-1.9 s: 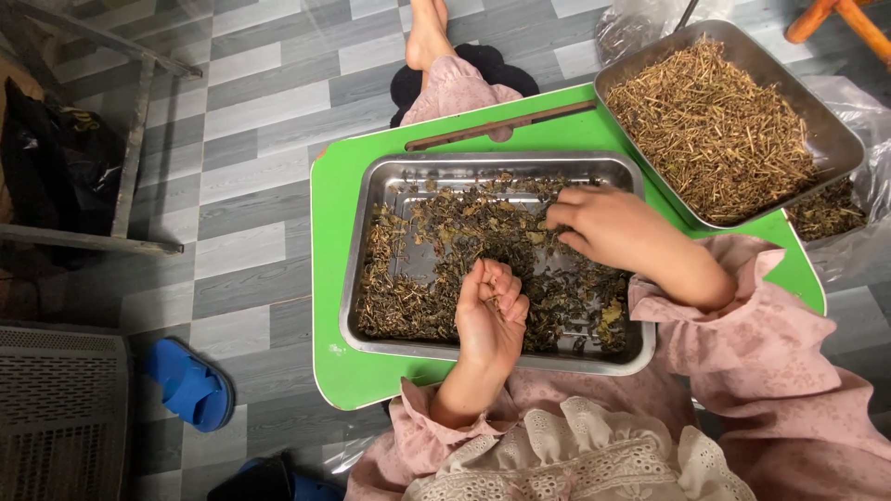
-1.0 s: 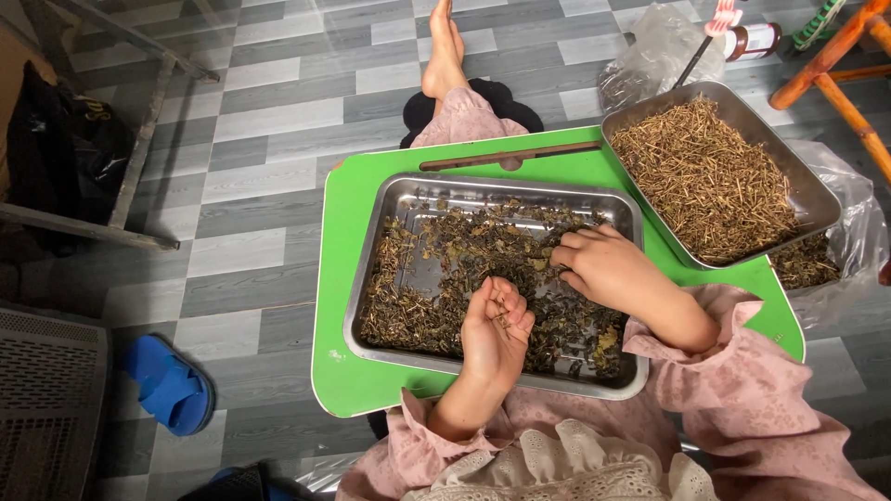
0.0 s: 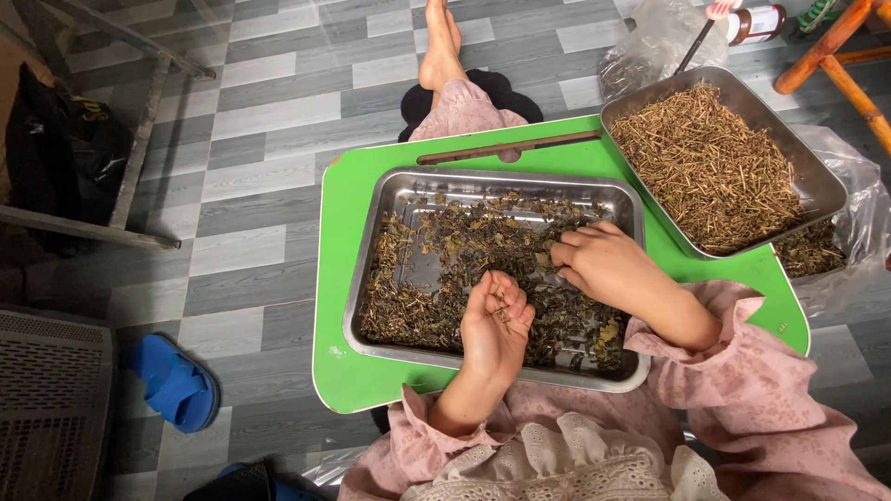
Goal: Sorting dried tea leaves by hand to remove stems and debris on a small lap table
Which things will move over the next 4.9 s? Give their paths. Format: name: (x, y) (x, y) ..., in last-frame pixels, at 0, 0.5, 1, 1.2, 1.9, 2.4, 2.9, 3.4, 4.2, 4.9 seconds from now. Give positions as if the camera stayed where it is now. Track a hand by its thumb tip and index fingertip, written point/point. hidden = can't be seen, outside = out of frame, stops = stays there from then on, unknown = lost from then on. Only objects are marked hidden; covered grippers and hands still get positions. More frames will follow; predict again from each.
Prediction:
small bunch of tea stems: (501, 306) (501, 307) (505, 306) (510, 306) (522, 305) (522, 307) (518, 308) (522, 307) (518, 302) (510, 300)
left hand: (483, 274)/(501, 285) (484, 274)/(501, 285) (486, 274)/(503, 282) (490, 273)/(512, 276) (497, 272)/(534, 259) (497, 276)/(536, 257) (499, 277)/(533, 258) (514, 280)/(538, 259) (503, 279)/(531, 263) (492, 274)/(514, 273)
right hand: (563, 272)/(564, 268) (564, 271)/(572, 273) (573, 256)/(573, 264) (575, 262)/(577, 270) (537, 283)/(531, 285) (542, 302)/(539, 301) (523, 299)/(526, 298) (531, 287)/(537, 293) (541, 287)/(546, 290) (604, 272)/(600, 266)

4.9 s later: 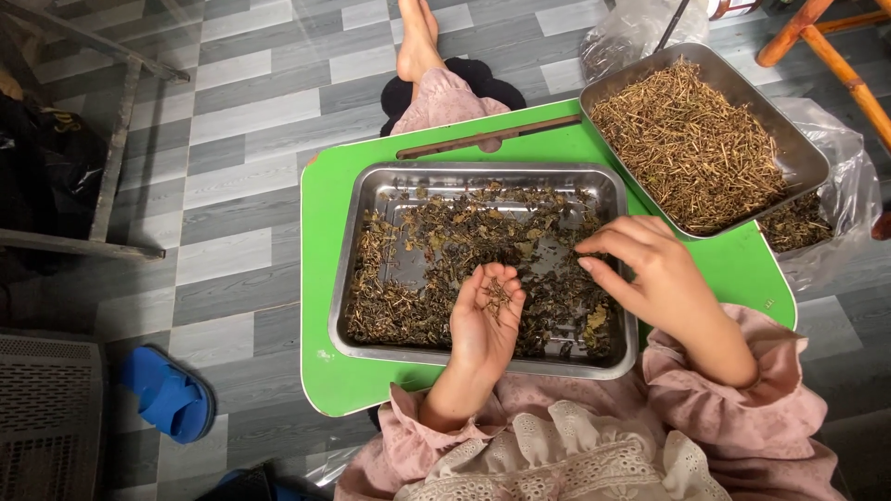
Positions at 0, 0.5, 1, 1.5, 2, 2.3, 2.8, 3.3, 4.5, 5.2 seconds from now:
left hand: (476, 270)/(497, 267) (477, 271)/(491, 275) (474, 270)/(491, 277) (468, 269)/(484, 274) (464, 269)/(480, 276) (465, 270)/(481, 276) (471, 269)/(484, 276) (473, 270)/(486, 275) (472, 269)/(497, 251) (455, 272)/(479, 247)
right hand: (585, 261)/(581, 255) (603, 302)/(597, 260) unknown

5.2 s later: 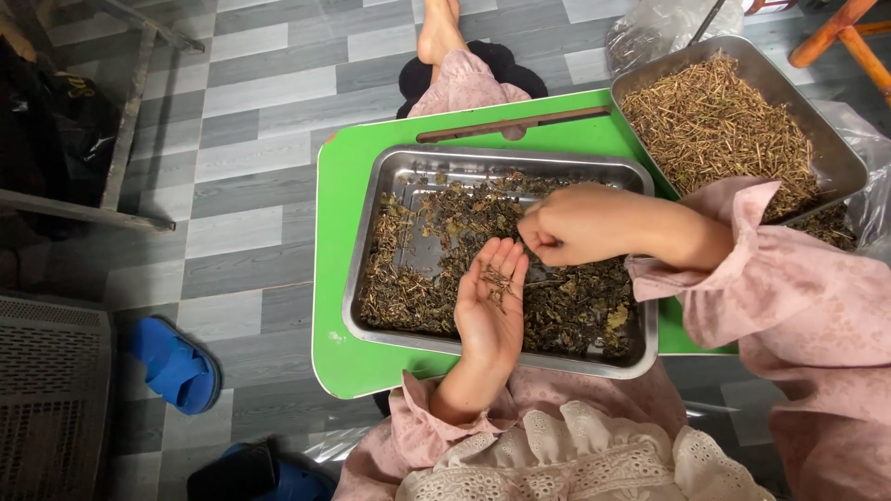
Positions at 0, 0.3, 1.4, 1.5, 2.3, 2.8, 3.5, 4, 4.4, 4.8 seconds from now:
small bunch of tea stems: (497, 284) (493, 284) (497, 283) (498, 281) (504, 284) (506, 287) (519, 289) stops
left hand: (472, 263)/(496, 239) (465, 265)/(488, 242) (469, 264)/(492, 241) (470, 264)/(493, 241) (478, 263)/(502, 246) (479, 263)/(502, 251) (495, 261)/(530, 242) (493, 263)/(518, 253) (493, 261)/(524, 243) (497, 261)/(525, 246)
right hand: (539, 251)/(546, 256) (536, 279)/(539, 277) (542, 280)/(552, 284) (544, 267)/(553, 275) (550, 284)/(566, 284) (552, 262)/(559, 266) (550, 239)/(543, 237) (529, 276)/(525, 267) (543, 261)/(545, 258) (603, 268)/(605, 264)

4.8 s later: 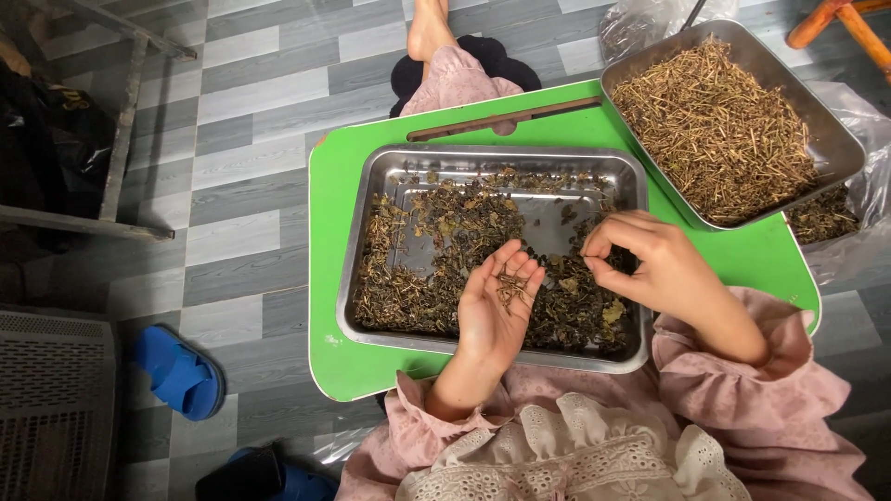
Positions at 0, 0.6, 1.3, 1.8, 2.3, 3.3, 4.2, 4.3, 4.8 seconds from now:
right hand: (595, 263)/(597, 258) (608, 237)/(605, 229) (600, 201)/(598, 188) (586, 200)/(586, 187) (530, 237)/(536, 240) (607, 215)/(603, 211) (588, 202)/(607, 214) (581, 200)/(601, 213) (603, 201)/(614, 205)

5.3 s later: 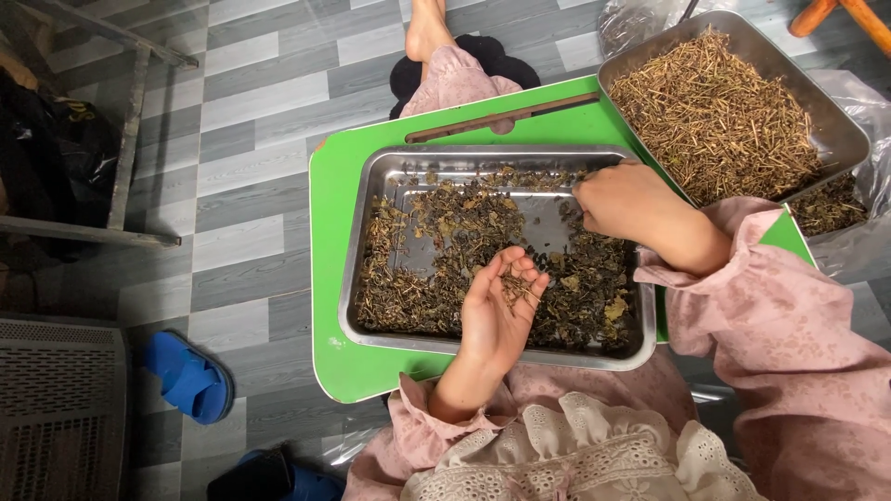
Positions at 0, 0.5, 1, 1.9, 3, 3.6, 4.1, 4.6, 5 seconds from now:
right hand: (593, 215)/(603, 219) (542, 246)/(543, 245) (594, 223)/(587, 213) (606, 214)/(591, 206) (568, 171)/(563, 171) (567, 181)/(576, 186) (576, 213)/(552, 201) (559, 268)/(553, 269) (545, 275)/(532, 277)

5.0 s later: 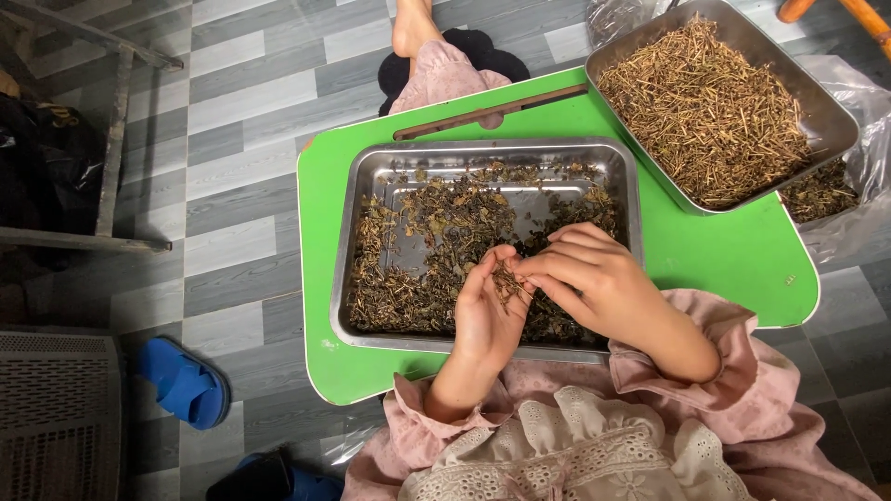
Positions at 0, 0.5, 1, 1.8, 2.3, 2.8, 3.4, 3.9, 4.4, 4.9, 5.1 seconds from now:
right hand: (535, 272)/(521, 274) (513, 278)/(515, 283) (541, 244)/(534, 237) (563, 190)/(554, 182) (527, 184)/(531, 179) (518, 191)/(524, 188) (523, 183)/(532, 187) (506, 233)/(507, 235) (523, 187)/(528, 188) (519, 221)/(521, 215) (492, 217)/(489, 216)

